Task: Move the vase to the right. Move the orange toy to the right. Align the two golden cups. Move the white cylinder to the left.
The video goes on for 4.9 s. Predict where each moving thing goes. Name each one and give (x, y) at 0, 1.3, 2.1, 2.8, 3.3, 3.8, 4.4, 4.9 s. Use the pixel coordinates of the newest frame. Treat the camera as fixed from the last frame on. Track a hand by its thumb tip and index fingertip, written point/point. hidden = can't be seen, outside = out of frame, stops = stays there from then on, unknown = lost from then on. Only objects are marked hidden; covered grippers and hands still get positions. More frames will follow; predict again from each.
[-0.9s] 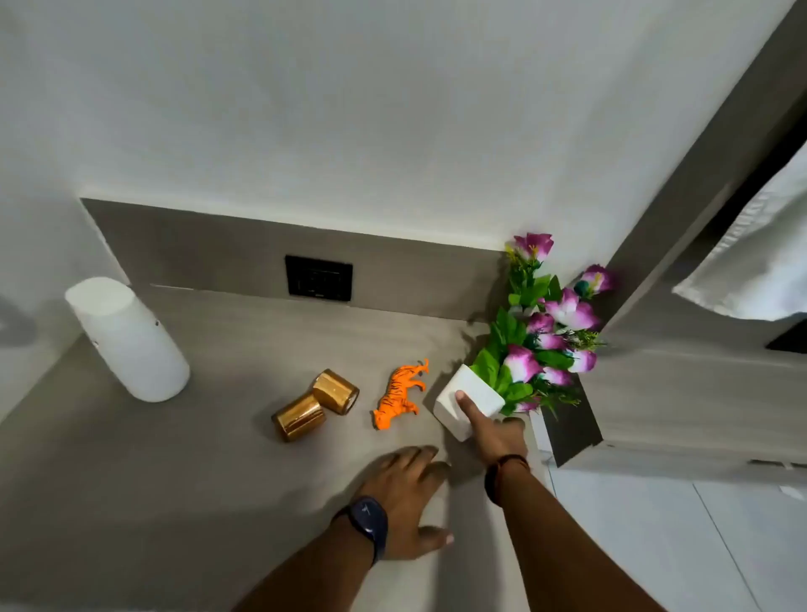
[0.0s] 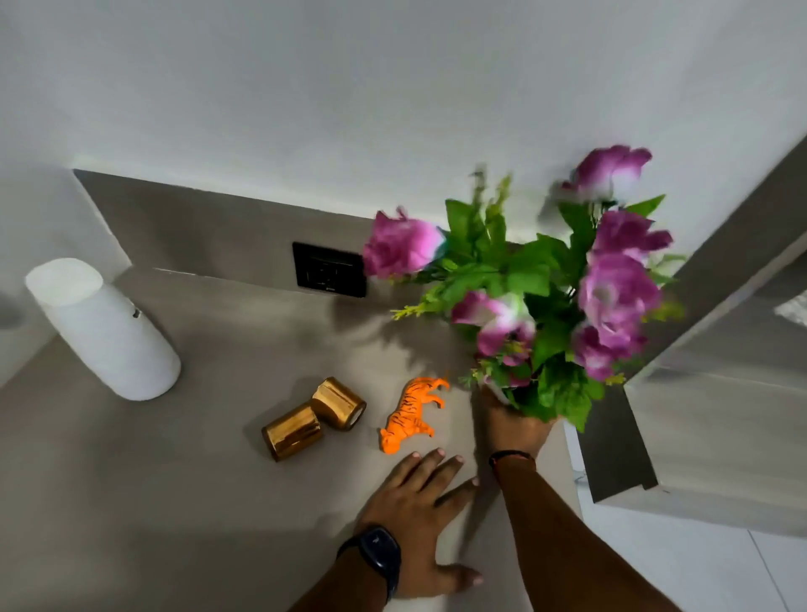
orange toy tiger: (410, 413) (422, 399) (433, 377) (435, 388) stops
golden candle cup: (293, 432) (293, 432) (293, 432) (302, 427) (283, 349) stops
golden candle cup: (338, 403) (338, 403) (338, 403) (332, 396) (359, 346) (352, 354) stops
tall white cylinder: (105, 332) (105, 332) (105, 332) (105, 332) (105, 332) (105, 332) (105, 332) (107, 272)
left hand: (481, 573)/(479, 472) (454, 576)/(453, 481) (453, 566)/(451, 480) (312, 447)/(298, 411) (305, 364)/(283, 334) (305, 379)/(274, 325) (168, 395)/(99, 399) (163, 314)/(101, 290)
right hand: (480, 389)/(529, 381) (401, 391)/(431, 370) (424, 361)/(440, 383) (317, 426)/(325, 391) (338, 359)/(364, 338) (322, 366)/(371, 333) (181, 435)/(211, 384) (164, 414)/(188, 362)

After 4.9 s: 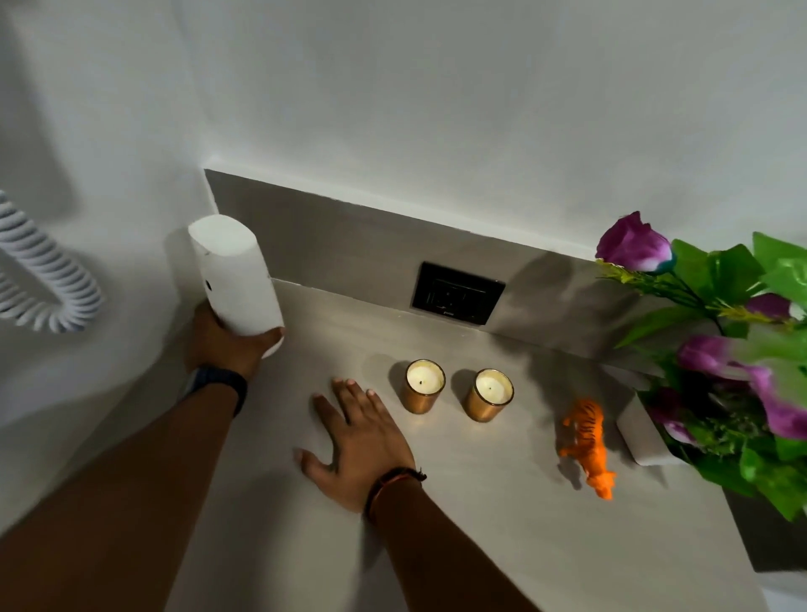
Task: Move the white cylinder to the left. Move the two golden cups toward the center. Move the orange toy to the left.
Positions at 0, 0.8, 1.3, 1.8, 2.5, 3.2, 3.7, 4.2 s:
white vase with purple flowers: (725, 379) (725, 379) (725, 379) (725, 379) (725, 379) (762, 361) (731, 351) (729, 329)
orange toy tiger: (589, 445) (589, 445) (589, 445) (589, 445) (589, 445) (591, 444) (575, 418) (571, 398)
golden candle cup: (422, 386) (422, 386) (422, 386) (408, 339) (405, 318) stops
golden candle cup: (488, 395) (488, 395) (488, 395) (492, 360) (488, 336) stops
tall white cylinder: (237, 283) (233, 241) stops
left hand: (286, 331)/(224, 299) (284, 300)/(204, 284) (445, 421)/(394, 362) (424, 360)/(398, 335) (428, 348)/(374, 305) (620, 424)/(552, 395) (591, 396)/(571, 423) (591, 387)/(570, 401)
right hand: (298, 448)/(317, 388) (303, 439)/(314, 389) (478, 410)/(529, 392) (470, 367)/(499, 356) (463, 345)/(511, 330) (675, 478)/(703, 494) (650, 437)/(654, 433) (625, 408)/(638, 417)

